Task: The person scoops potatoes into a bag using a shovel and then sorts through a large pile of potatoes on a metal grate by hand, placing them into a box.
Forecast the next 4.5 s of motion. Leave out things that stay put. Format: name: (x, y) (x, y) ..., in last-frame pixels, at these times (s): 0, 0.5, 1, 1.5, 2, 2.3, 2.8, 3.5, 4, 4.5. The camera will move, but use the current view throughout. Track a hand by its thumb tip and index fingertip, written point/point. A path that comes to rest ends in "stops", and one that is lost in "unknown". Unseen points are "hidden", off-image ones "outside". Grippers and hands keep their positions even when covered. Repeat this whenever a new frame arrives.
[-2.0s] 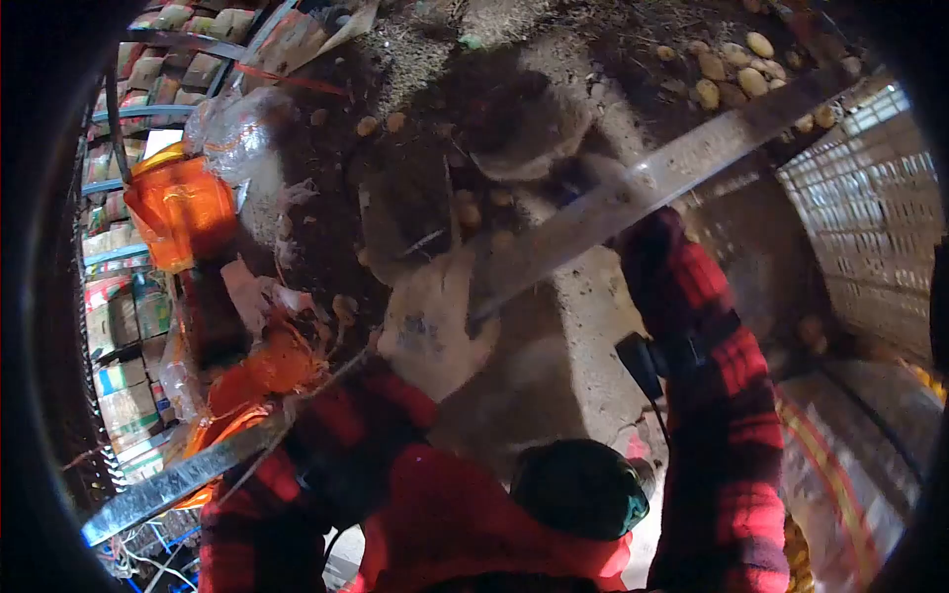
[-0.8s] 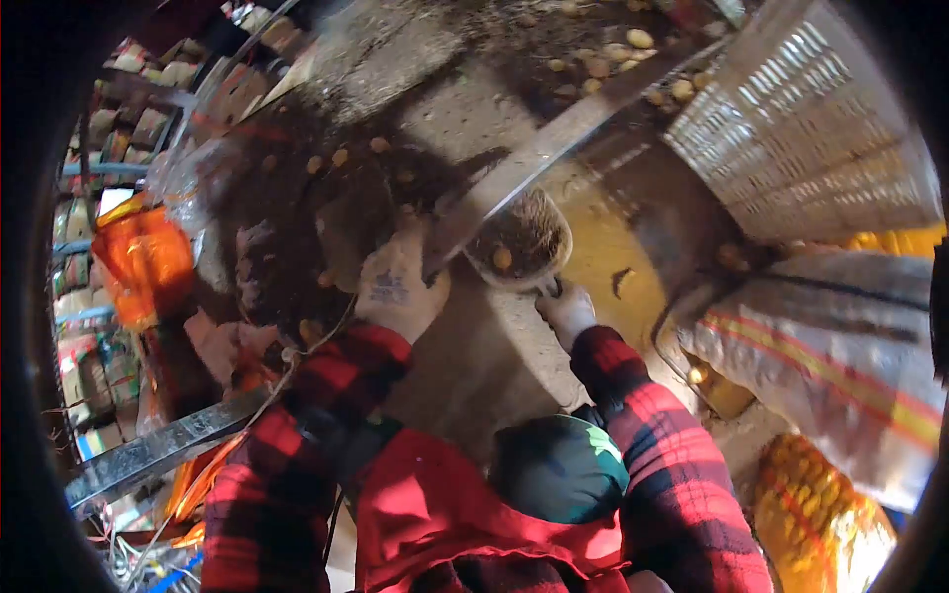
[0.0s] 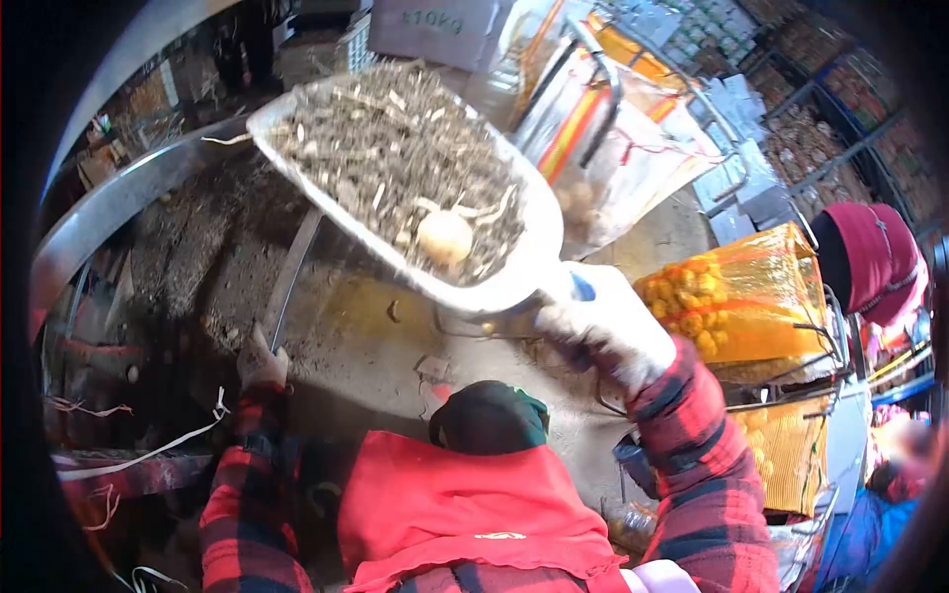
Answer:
metal hand scoop: (411, 188) (743, 68) (727, 59) (404, 291) (378, 338) (397, 350) (506, 270) hidden hidden hidden
soil and straw debris with a small potato: (397, 170) (736, 51) (725, 68) (682, 88) (641, 109) (612, 126) (612, 126) hidden hidden hidden
left hand: (276, 351)/(252, 321) (280, 350)/(254, 318) (281, 349)/(257, 318) (279, 354)/(254, 326) (284, 355)/(261, 328) (299, 359)/(273, 341) (643, 427)/(647, 424) unknown
right hand: (541, 315)/(526, 302) (817, 152)/(802, 161) (779, 68)/(781, 56) (473, 322)/(477, 304) (431, 366)/(429, 354) (439, 400)/(436, 387) (720, 398)/(662, 372) unknown

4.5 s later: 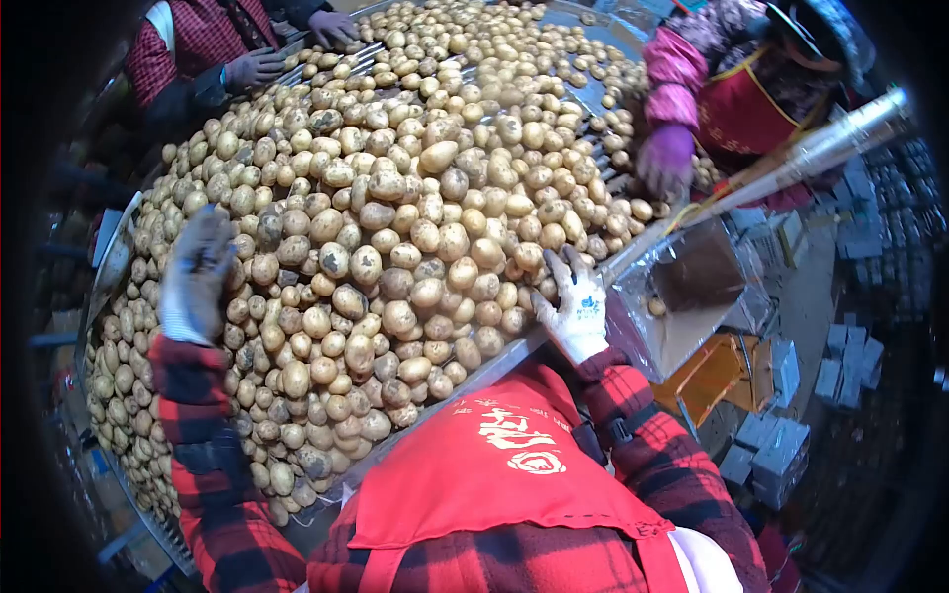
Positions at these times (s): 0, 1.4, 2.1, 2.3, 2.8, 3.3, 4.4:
large oval potato: hidden hidden hidden hidden (439, 184) (444, 274) (421, 311)
left hand: (189, 237)/(204, 210) (427, 174)/(406, 141) (509, 216)/(502, 177) (549, 235)/(548, 215) (425, 180)/(438, 176) (479, 271)/(463, 250) (393, 292)/(418, 282)
right hand: (536, 299)/(549, 254) (457, 110)/(450, 75) (548, 147)/(548, 120) (492, 111)/(487, 80) (437, 142)/(421, 133) (485, 115)/(466, 87) (439, 215)/(434, 187)

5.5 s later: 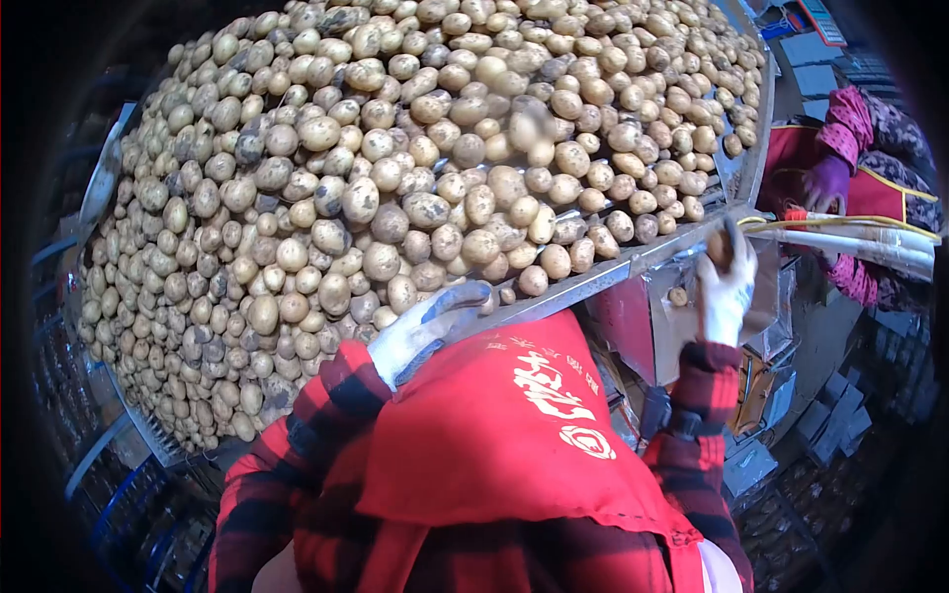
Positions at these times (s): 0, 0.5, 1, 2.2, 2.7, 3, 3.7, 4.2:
large oval potato: (719, 249) (705, 291) (705, 291) hidden hidden hidden hidden hidden
left hand: (469, 315)/(489, 298) (449, 321)/(463, 307) (441, 226)/(441, 183) (504, 302)/(518, 260) (495, 165)/(500, 107) (525, 101)/(549, 49) (518, 36)/outside (517, 35)/outside
right hand: (700, 255)/(725, 217) (439, 191)/(433, 168) (506, 238)/(501, 206) (739, 315)/(730, 303) (529, 185)/(537, 136) (539, 110)/(531, 75) (554, 20)/outside (557, 20)/outside

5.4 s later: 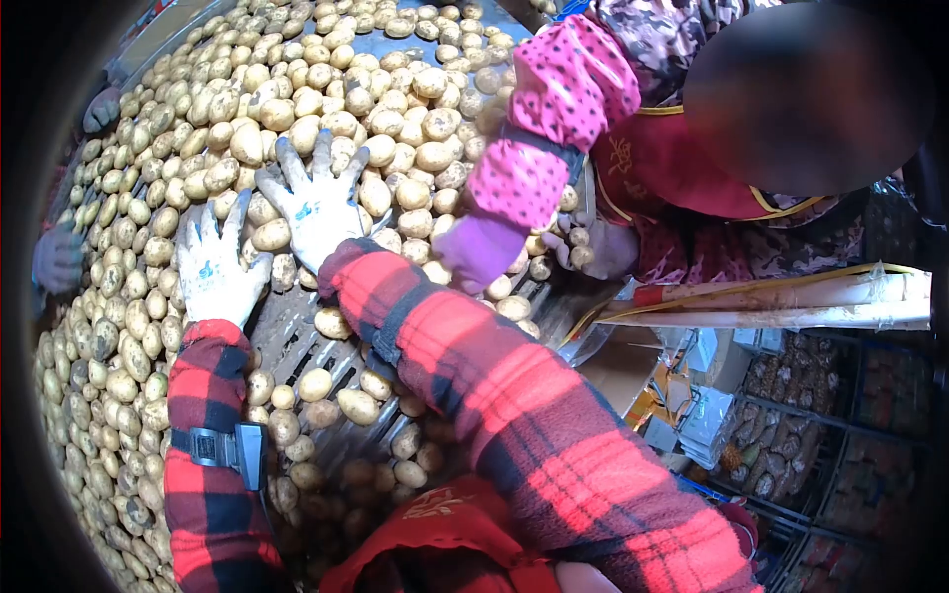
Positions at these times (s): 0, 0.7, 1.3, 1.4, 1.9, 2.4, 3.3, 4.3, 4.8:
left hand: (254, 251)/(241, 191) (250, 256)/(241, 190) (256, 255)/(241, 192) (258, 253)/(242, 193) (257, 253)/(246, 201) (259, 255)/(248, 203) (261, 265)/(251, 224) (347, 467)/(323, 431) (351, 467)/(327, 431)
right hand: (280, 205)/(262, 175) (286, 207)/(262, 173) (284, 191)/(264, 162) (284, 193)/(266, 154) (343, 92)/(366, 52) (322, 188)/(328, 149) (407, 410)/(405, 361) (278, 320)/(253, 288) (239, 232)/(241, 205)

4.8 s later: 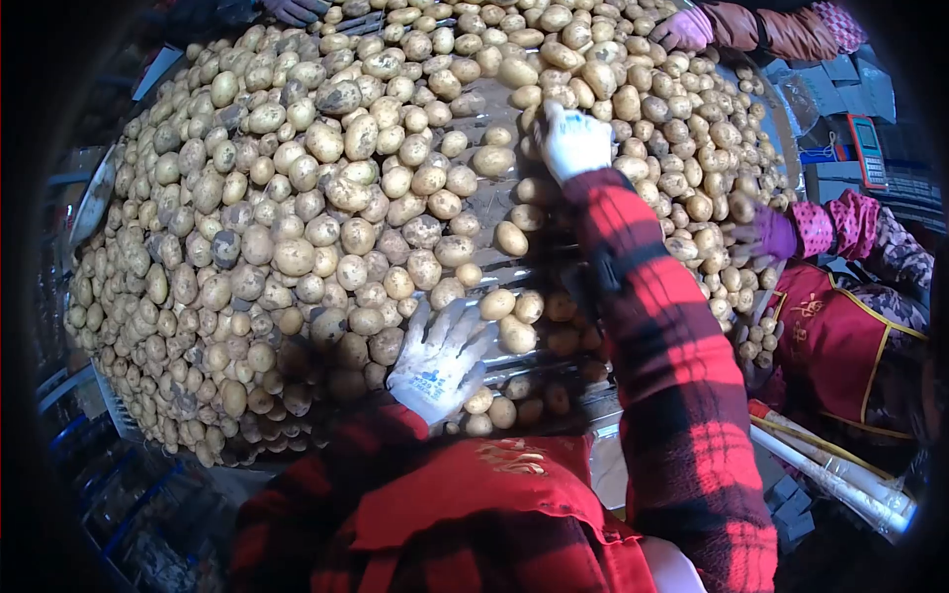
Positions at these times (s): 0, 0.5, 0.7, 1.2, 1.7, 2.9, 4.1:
handful of small potatoes: hidden hidden hidden (442, 338) hidden (487, 382) (453, 370)
left hand: (480, 371)/(491, 329) (485, 367)/(494, 328) (479, 357)/(488, 320) (422, 316)/(442, 298) (444, 347)/(466, 335) (481, 364)/(500, 355) (452, 340)/(470, 320)
right hand: (535, 133)/(548, 116) (541, 114)/(536, 106) (540, 129)/(540, 125) (408, 213)/(408, 174) (581, 166)/(588, 133) (621, 240)/(633, 206) (399, 162)/(396, 146)

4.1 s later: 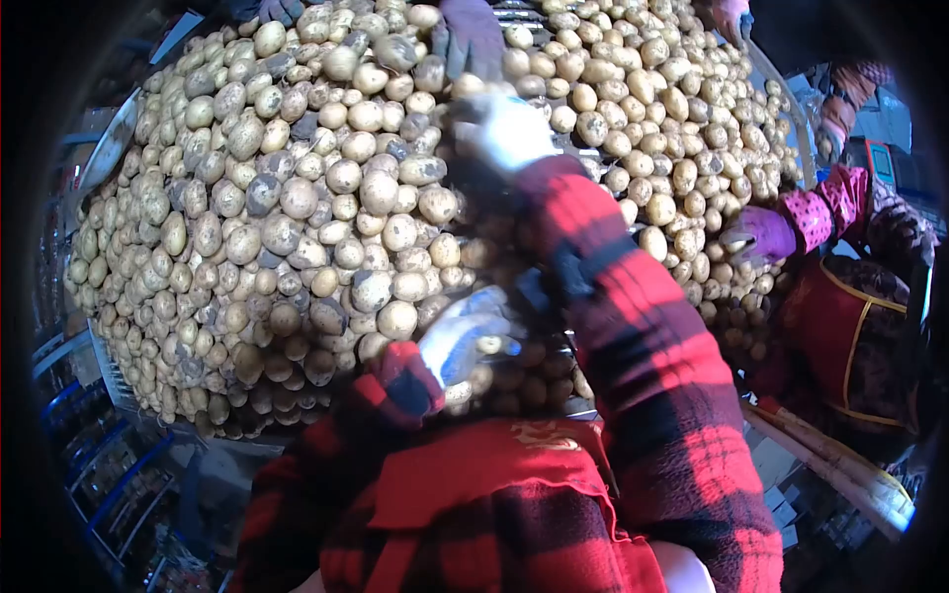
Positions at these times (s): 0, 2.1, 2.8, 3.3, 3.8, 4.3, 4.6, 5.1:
handful of small potatoes: (494, 344) (503, 356) (571, 426) (645, 481) (686, 511) hidden hidden hidden
left hand: (497, 312)/(514, 294) (520, 305)/(549, 332) (588, 400)/(600, 405) (578, 508)/(604, 505) (534, 465)/(564, 458) (501, 373)/(520, 343) (501, 324)/(520, 275) (609, 213)/(647, 180)
right hand: (460, 128)/(457, 113) (584, 450)/(594, 431) (601, 503)/(609, 492) (601, 482)/(599, 469) (685, 496)/(695, 490) (568, 410)/(594, 383) (516, 337)/(531, 299) (636, 214)/(641, 184)

